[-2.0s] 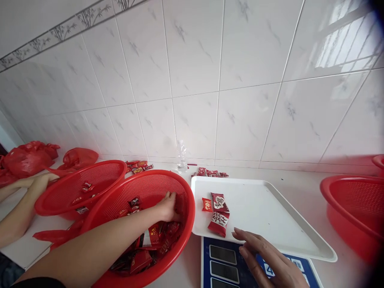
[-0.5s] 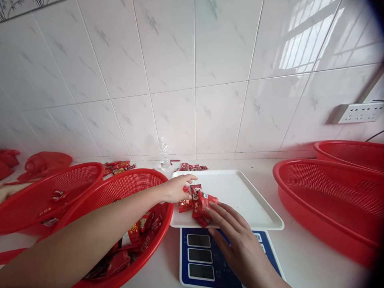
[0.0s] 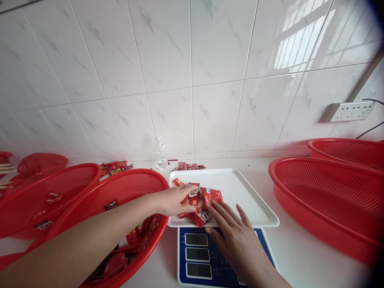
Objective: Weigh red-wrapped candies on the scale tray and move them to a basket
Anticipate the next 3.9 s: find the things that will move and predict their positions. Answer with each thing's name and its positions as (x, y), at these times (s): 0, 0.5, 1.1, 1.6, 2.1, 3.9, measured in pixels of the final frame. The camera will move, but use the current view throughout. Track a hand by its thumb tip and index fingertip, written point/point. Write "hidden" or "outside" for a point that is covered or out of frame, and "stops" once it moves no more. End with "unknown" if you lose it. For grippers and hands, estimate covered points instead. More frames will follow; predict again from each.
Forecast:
left hand: (196, 209)/(201, 187) (183, 188)/(189, 188) (179, 180)/(188, 185) (149, 207)/(151, 202) (159, 195)/(158, 198) (187, 285)/(195, 287)
right hand: (207, 226)/(205, 205) (208, 224)/(207, 202) (206, 226)/(203, 206) (207, 228)/(203, 205) (207, 227)/(203, 206) (190, 210)/(185, 199)

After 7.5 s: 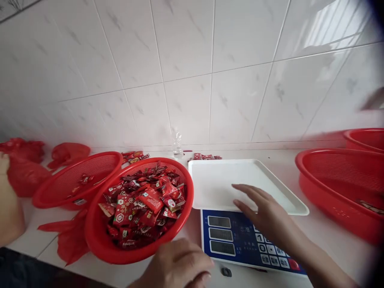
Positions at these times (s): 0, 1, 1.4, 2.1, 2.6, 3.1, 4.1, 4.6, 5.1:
small orange-red candy: hidden hidden hidden hidden (169, 169) (200, 181) hidden hidden hidden
left hand: (202, 271)/(214, 268) (171, 182)/(173, 180) (175, 171)/(177, 170) (184, 206)/(185, 179) (171, 173)/(180, 163) (180, 196)/(181, 176) (206, 171)/(209, 169) (222, 174)/(218, 170) (230, 174)/(223, 169)
right hand: (236, 199)/(233, 186) (243, 211)/(235, 206) (244, 210)/(236, 205) (245, 211)/(236, 206) (245, 210)/(237, 207) (245, 211)/(237, 206) (244, 209)/(236, 205) (248, 210)/(238, 206) (236, 210)/(227, 199)

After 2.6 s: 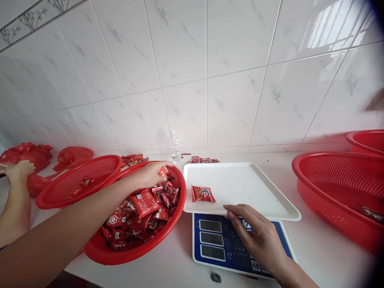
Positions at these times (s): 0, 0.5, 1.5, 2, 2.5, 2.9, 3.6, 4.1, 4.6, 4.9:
red candy packet with black and white lettering: (203, 194) (203, 194) (203, 194) (203, 194) (203, 194) (218, 188) (219, 192) stops
small orange-red candy: (163, 173) (193, 185) hidden hidden hidden hidden hidden hidden hidden hidden
left hand: (164, 176)/(174, 167) (172, 199)/(175, 179) (199, 175)/(202, 173) (213, 177)/(211, 174) (220, 178)/(216, 172) (209, 201)/(214, 179) (219, 190)/(220, 178) (162, 192)/(170, 189) (167, 181)/(165, 185) (185, 171)/(182, 175)
right hand: (231, 214)/(224, 210) (232, 214)/(224, 209) (230, 213)/(223, 208) (233, 214)/(224, 210) (224, 214)/(217, 203) (219, 215)/(217, 199) (221, 213)/(218, 197) (221, 215)/(218, 198) (223, 214)/(219, 201) (224, 213)/(219, 201)

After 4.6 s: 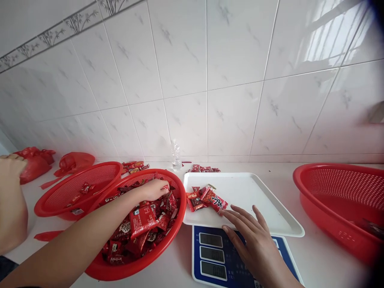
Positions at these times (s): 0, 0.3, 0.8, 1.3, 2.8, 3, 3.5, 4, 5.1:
bunch of red-wrapped candies: (199, 198) (199, 198) (205, 198) (206, 202) (215, 199) (219, 201) (207, 191) (203, 203) (205, 201)
left hand: (167, 190)/(165, 194) (186, 180)/(183, 184) (212, 187)/(209, 179) unknown
right hand: (223, 227)/(219, 212) (224, 226)/(219, 213) (226, 225)/(219, 214) (233, 217)/(230, 204) (233, 220)/(224, 212) (233, 220)/(226, 211) (237, 217)/(230, 210) (236, 218)/(227, 212) (236, 218)/(227, 211)

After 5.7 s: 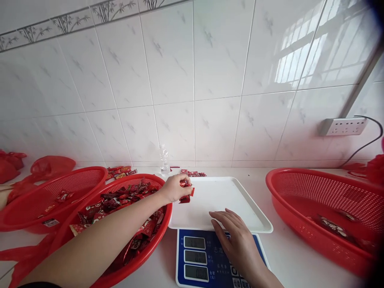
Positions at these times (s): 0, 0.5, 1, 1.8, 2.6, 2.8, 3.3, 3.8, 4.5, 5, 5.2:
bunch of red-wrapped candies: (186, 192) (104, 175) hidden hidden hidden hidden hidden hidden hidden hidden hidden
red and white wrapped candy: hidden hidden hidden hidden hidden (150, 183) (176, 204) (195, 194) stops
small orange-red candy: hidden hidden hidden hidden hidden hidden hidden hidden (143, 186) (185, 195) (180, 193)
left hand: (190, 190)/(190, 188) (114, 166)/(111, 167) unknown

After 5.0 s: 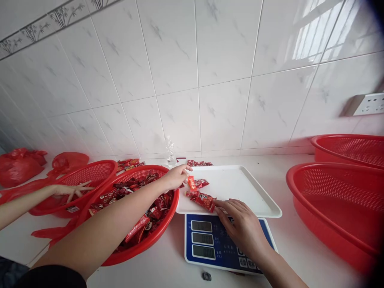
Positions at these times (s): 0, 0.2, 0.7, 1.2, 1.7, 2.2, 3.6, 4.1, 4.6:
long red candy with black and white lettering: (203, 200) (203, 200) (203, 200) (203, 200) (203, 200) hidden (193, 191) (256, 173) hidden
left hand: (189, 174)/(192, 172) (193, 173)/(195, 170) (200, 177)/(203, 169) (195, 177)/(196, 171) (209, 263)/(212, 257) (208, 265)/(211, 261) (207, 260)/(209, 261) (207, 262)/(209, 262) (209, 264)/(210, 265)
right hand: (218, 207)/(213, 204) (218, 207)/(212, 203) (218, 208)/(211, 202) (217, 209)/(209, 201) (213, 211)/(207, 201) (189, 195)/(183, 189) (189, 197)/(185, 187) (248, 167)/(248, 168) (295, 180)/(305, 175)

